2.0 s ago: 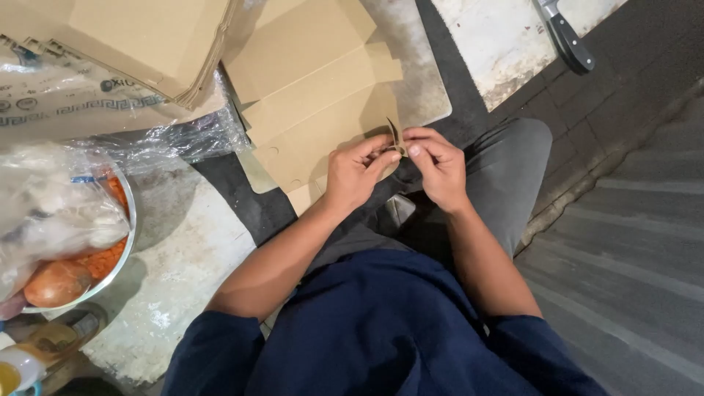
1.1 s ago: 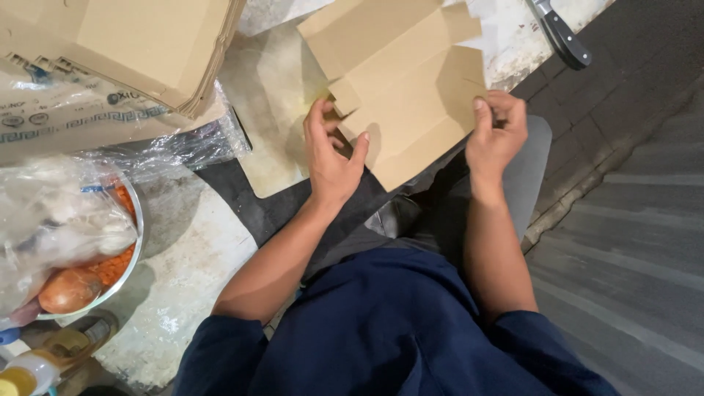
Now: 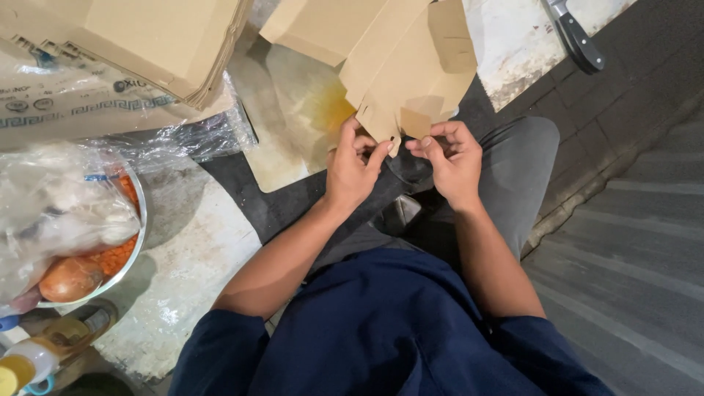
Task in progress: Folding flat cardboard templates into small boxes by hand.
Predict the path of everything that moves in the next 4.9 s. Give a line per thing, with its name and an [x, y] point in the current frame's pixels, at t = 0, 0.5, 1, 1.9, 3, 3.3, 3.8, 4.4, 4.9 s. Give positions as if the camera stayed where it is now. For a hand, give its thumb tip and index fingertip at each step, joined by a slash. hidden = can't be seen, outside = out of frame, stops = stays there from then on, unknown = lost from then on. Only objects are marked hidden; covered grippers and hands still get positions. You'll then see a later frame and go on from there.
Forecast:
brown cardboard box template: [385, 53] [439, 57] [437, 61] [424, 90] [399, 108] [405, 114] [388, 120] [404, 108] [427, 90]
left hand: [387, 142]/[364, 117] [389, 142]/[385, 131] [385, 145]/[388, 142] [359, 137]/[354, 138] [439, 127]/[444, 121] [447, 138]/[453, 136] [432, 138]/[441, 135] [435, 151]/[433, 141] [379, 118]/[357, 86]
right hand: [426, 136]/[430, 132] [403, 149]/[407, 142] [401, 151]/[402, 138] [452, 136]/[487, 90] [462, 126]/[457, 133] [453, 129]/[455, 138] [461, 132]/[446, 135] [444, 136]/[442, 114] [464, 126]/[465, 113]

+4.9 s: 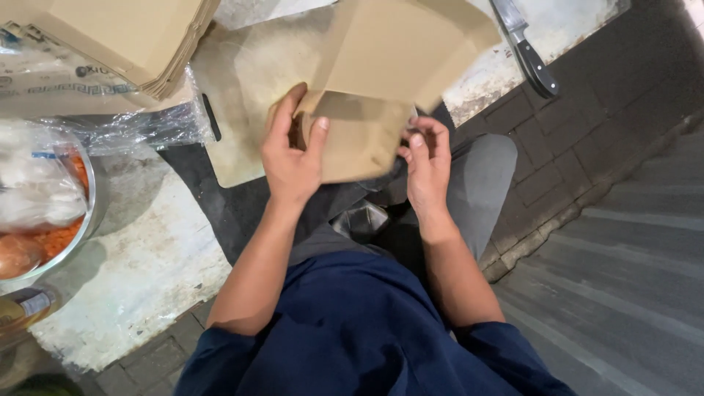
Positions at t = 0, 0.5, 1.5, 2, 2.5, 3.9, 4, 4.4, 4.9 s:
brown cardboard box template: [368, 93] [445, 143] [441, 166] [446, 173] [441, 156] [385, 170] [385, 164] [375, 151] [344, 134]
left hand: [323, 117]/[301, 84] [411, 180]/[419, 170] [413, 158]/[406, 156] [418, 169]/[423, 158] [418, 168]/[423, 163] [360, 153]/[355, 144] [359, 148]/[349, 134] [429, 206]/[406, 180] [396, 177]/[402, 177]
right hand: [416, 135]/[419, 122] [446, 181]/[452, 136] [416, 159]/[426, 145] [430, 162]/[443, 149] [441, 142]/[464, 126] [438, 163]/[445, 144] [433, 156]/[456, 132] [414, 201]/[462, 169] [420, 179]/[426, 175]

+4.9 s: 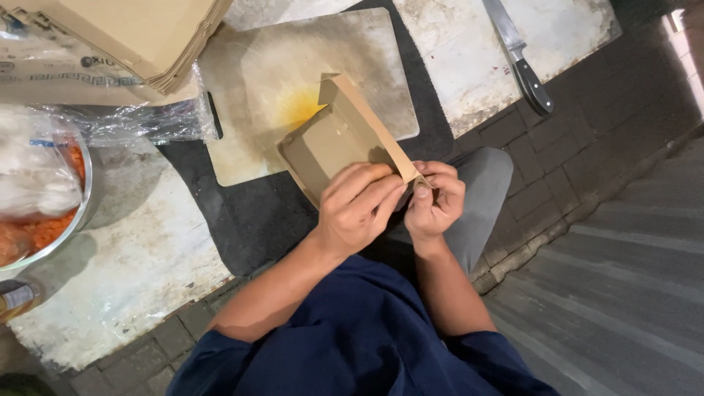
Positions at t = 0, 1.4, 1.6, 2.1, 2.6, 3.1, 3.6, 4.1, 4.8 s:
brown cardboard box template: [350, 137] [344, 154] [343, 157] [341, 143] [342, 147] [371, 173] [391, 123] [411, 127] [422, 130]
left hand: [400, 181]/[406, 182] [403, 178]/[409, 185] [409, 183]/[415, 188] [401, 174]/[408, 183] [402, 186]/[419, 179] [331, 136]/[327, 107] [348, 152]/[352, 146] [397, 177]/[400, 174] [397, 177]/[395, 174]
right hand: [421, 186]/[426, 182] [416, 188]/[417, 186] [416, 190]/[418, 186] [403, 193]/[412, 187] [408, 188]/[428, 187] [434, 177]/[445, 182] [423, 187]/[430, 175] [418, 183]/[423, 175] [416, 183]/[412, 179]

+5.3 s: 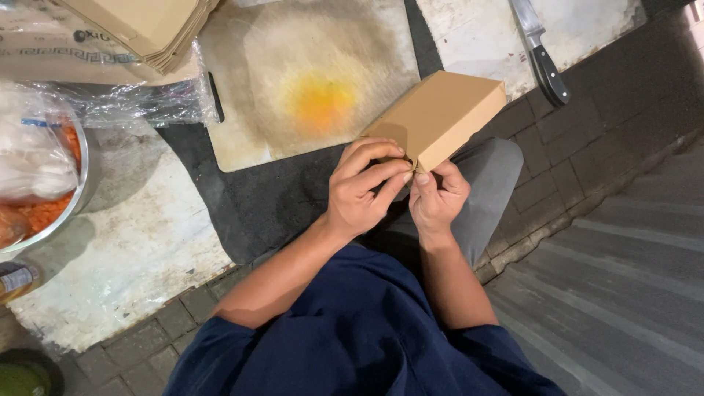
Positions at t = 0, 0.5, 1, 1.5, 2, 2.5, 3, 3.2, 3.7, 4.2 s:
brown cardboard box template: [435, 119] [435, 118] [433, 118] [426, 110] [421, 122] [417, 115] [391, 108] [387, 104] [386, 118] [396, 116]
left hand: [409, 168]/[409, 166] [408, 166]/[410, 169] [408, 166]/[408, 174] [413, 170]/[426, 157] [421, 182]/[436, 168] [418, 180]/[418, 159] [328, 126]/[319, 99] [321, 123]/[311, 97] [346, 144]/[336, 112] [371, 166]/[369, 136]
right hand: [423, 172]/[424, 165] [418, 172]/[422, 164] [423, 167]/[418, 159] [433, 169]/[428, 165] [426, 172]/[419, 169] [432, 162]/[436, 158] [452, 140]/[479, 120] [450, 140]/[466, 120] [399, 184]/[409, 131] [384, 172]/[390, 150]

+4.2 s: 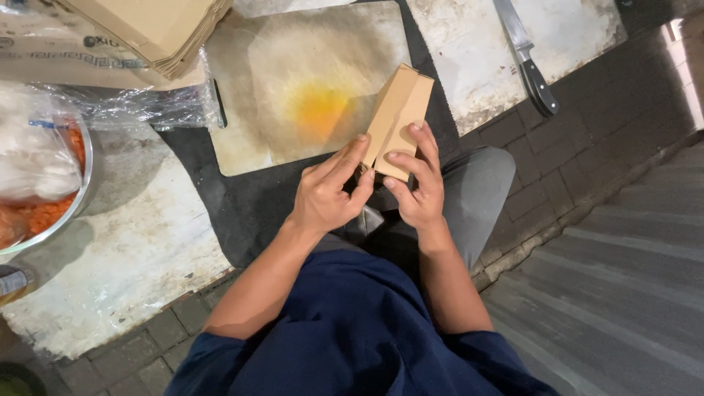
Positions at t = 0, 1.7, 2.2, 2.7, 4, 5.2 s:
brown cardboard box template: [396, 121] hidden hidden outside stops
brown cardboard template with two holes: [134, 19] [134, 19] [134, 19] [134, 19] outside [323, 65]
right hand: [384, 176]/[389, 154] [390, 131]/[393, 111] [401, 139]/[395, 130] [405, 129]/[395, 122] [396, 132]/[389, 125] [451, 131]/[468, 116]

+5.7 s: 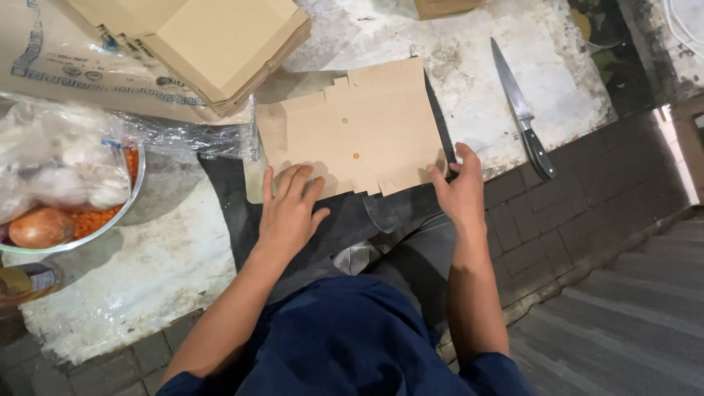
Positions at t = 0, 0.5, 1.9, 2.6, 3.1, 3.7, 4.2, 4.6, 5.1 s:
brown cardboard template with two holes: [350, 132] [372, 152] [367, 137] [380, 117] [373, 93] [375, 89] [365, 89] [379, 93] [441, 125]
left hand: [326, 211]/[321, 182] [319, 193]/[328, 166] [390, 230]/[389, 217] [378, 185]/[372, 193] [383, 157]/[386, 169] [387, 164]/[388, 156] [385, 163]/[388, 154] [378, 162]/[387, 149] [351, 125]/[314, 92]
right hand: [431, 167]/[461, 146] [446, 212]/[448, 202] [404, 190]/[406, 189] [408, 182]/[409, 185] [396, 162]/[395, 167] [395, 164]/[394, 168] [390, 173]/[390, 168] [378, 175]/[384, 174] [425, 178]/[450, 167]

